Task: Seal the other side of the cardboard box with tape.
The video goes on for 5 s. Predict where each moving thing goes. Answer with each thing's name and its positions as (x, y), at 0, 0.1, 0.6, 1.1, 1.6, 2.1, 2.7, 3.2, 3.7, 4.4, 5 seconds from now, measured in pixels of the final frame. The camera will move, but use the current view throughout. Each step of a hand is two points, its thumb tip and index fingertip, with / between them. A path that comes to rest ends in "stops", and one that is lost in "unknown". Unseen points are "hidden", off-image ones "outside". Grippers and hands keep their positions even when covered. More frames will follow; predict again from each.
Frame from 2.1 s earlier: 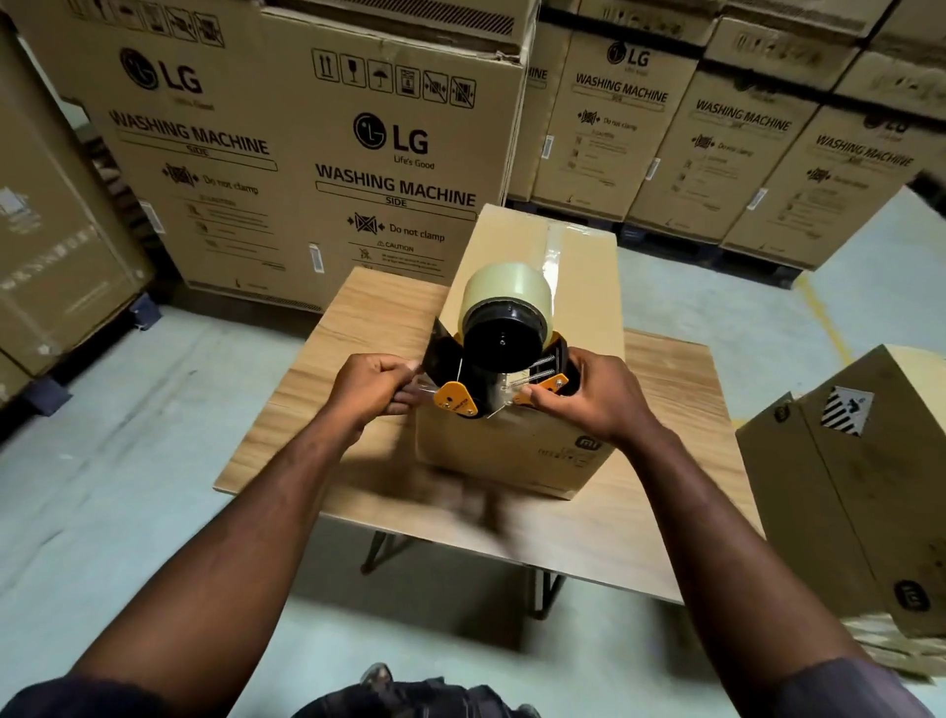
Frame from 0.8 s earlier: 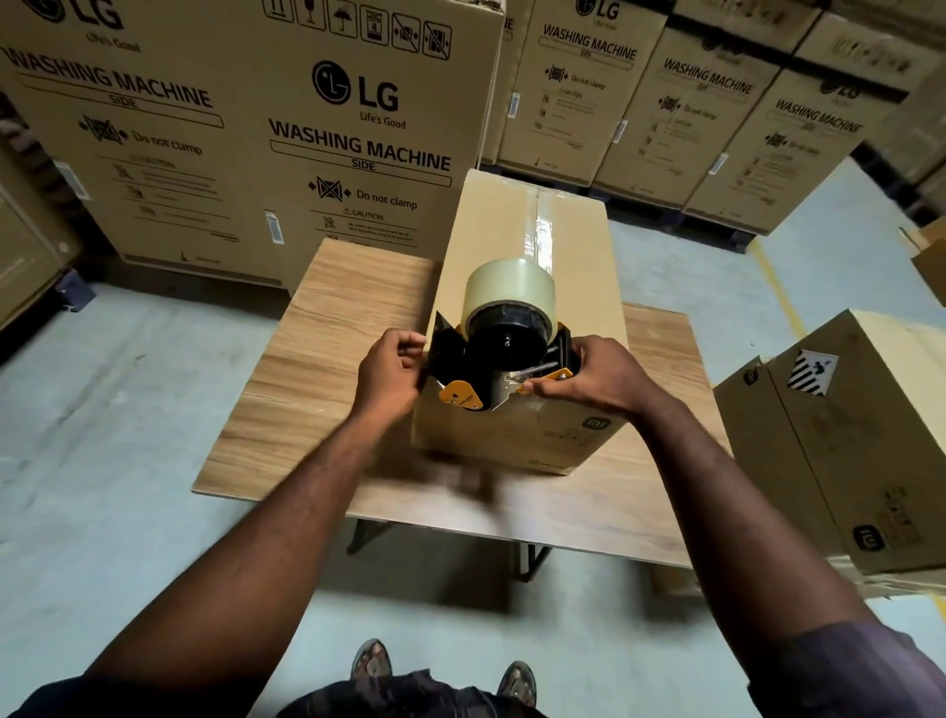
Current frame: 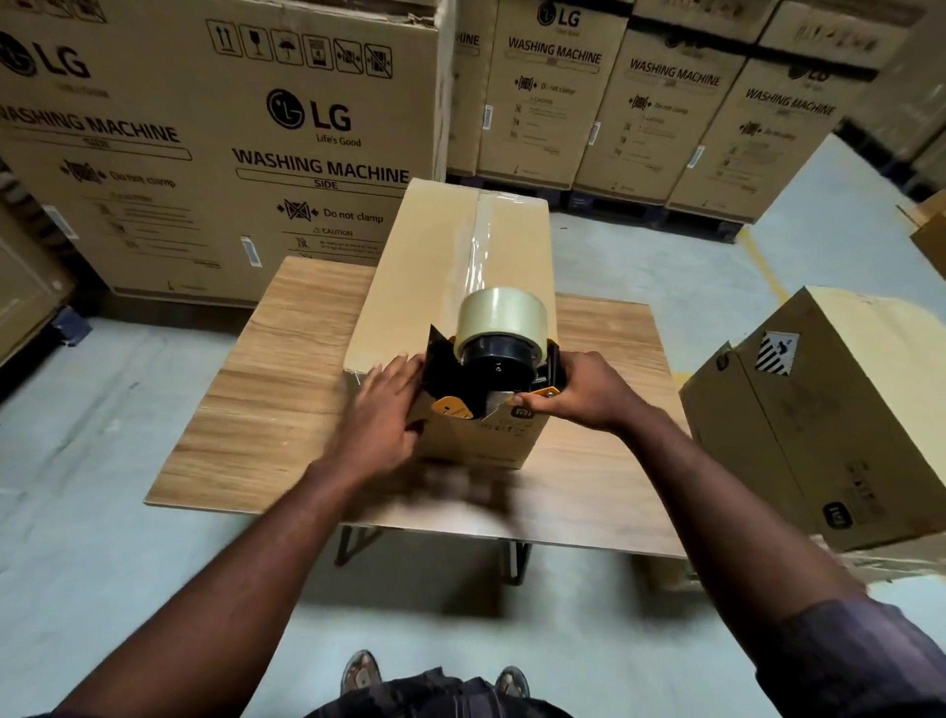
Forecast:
black and orange tape dispenser: (497, 364) (503, 367) (598, 379) (622, 404) (633, 406) (575, 470) (624, 436) (615, 436) stops
left hand: (418, 423)/(413, 350) (417, 424)/(422, 353) (509, 429)/(511, 362) (525, 428)/(521, 364) (546, 437)/(559, 372) (541, 443)/(556, 372) (562, 432)/(560, 372) (534, 386)/(550, 378) (545, 391)/(551, 381) (522, 406)/(536, 378) (476, 408)/(486, 376)
right hand: (514, 399)/(526, 386) (524, 401)/(535, 387) (603, 418)/(614, 405) (630, 441)/(637, 429) (641, 446)/(648, 439) (617, 493)/(635, 485) (615, 427)/(591, 465) (560, 400)/(554, 384) (532, 430)/(561, 393) (548, 408)/(545, 369) (524, 407)/(523, 379)

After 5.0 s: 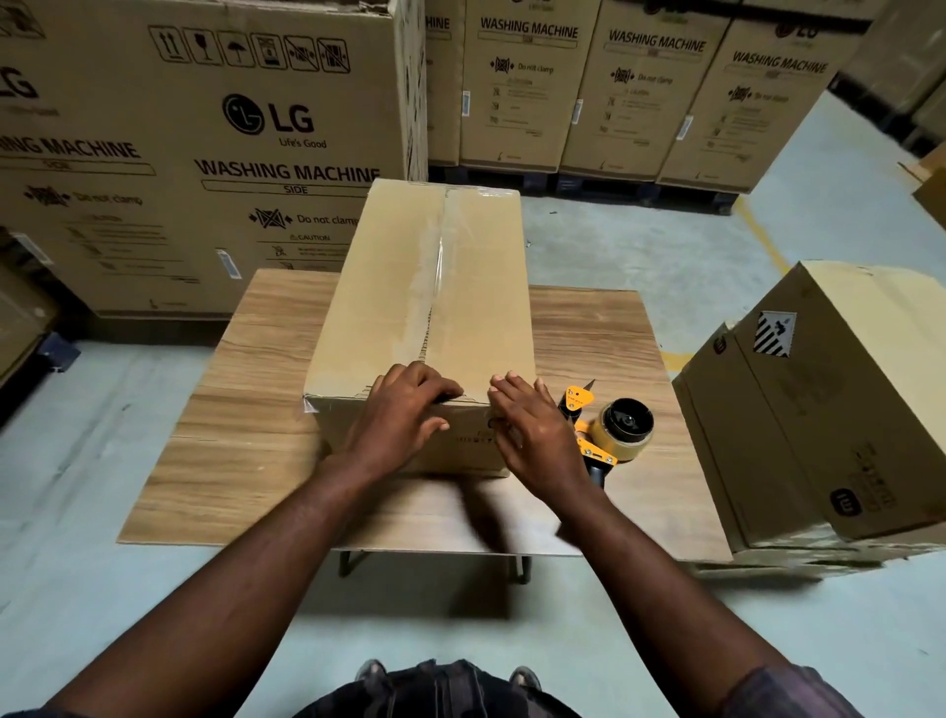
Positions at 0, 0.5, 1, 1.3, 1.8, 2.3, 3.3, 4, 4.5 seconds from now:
taped cardboard box with Mi logo: (430, 312) (430, 312) (430, 312) (430, 312) (430, 312) (430, 312) (430, 312) (430, 316) (430, 355)
left hand: (448, 424)/(456, 391) (412, 414)/(408, 380) (352, 400)/(347, 375) (326, 407)/(325, 370) (322, 417)/(298, 401) (313, 439)/(283, 391) (349, 433)/(341, 369) (355, 352)/(317, 323) (351, 380)/(330, 348)
right hand: (499, 420)/(496, 390) (459, 416)/(450, 380) (393, 408)/(395, 380) (400, 419)/(382, 370) (301, 394)/(335, 372) (323, 417)/(333, 368) (500, 427)/(532, 391) (508, 348)/(540, 348) (489, 377)/(516, 377)

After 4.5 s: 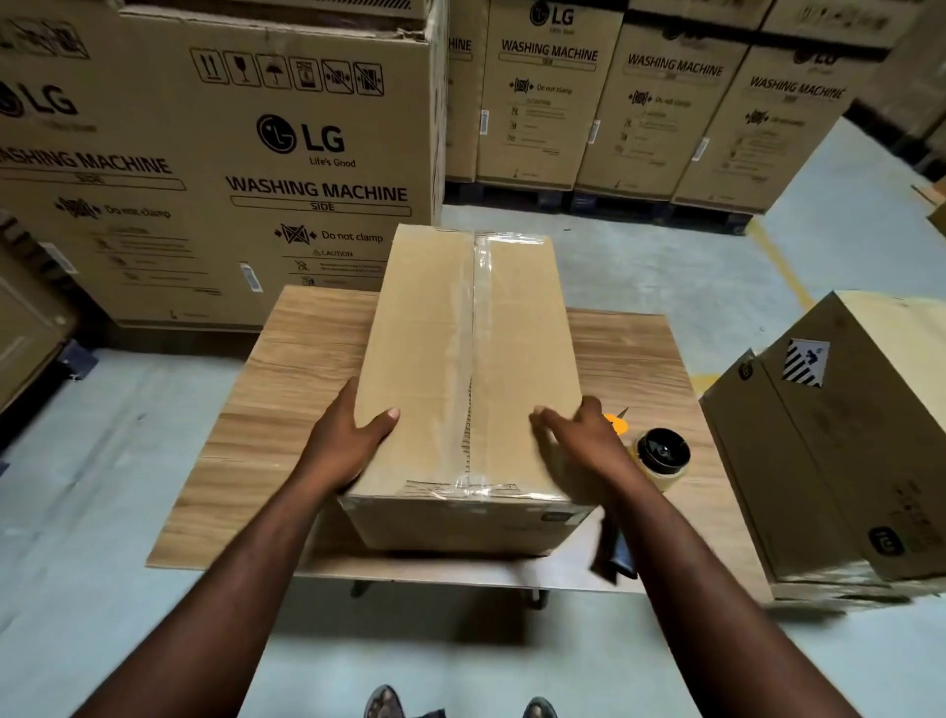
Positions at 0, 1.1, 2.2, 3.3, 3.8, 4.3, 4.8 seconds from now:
taped cardboard box with Mi logo: (469, 382) (574, 379) outside outside outside outside outside
left hand: (394, 409)/(371, 375) (529, 328)/(527, 321) outside outside outside outside outside
right hand: (532, 408)/(556, 407) (700, 324)/(684, 320) outside outside outside outside outside

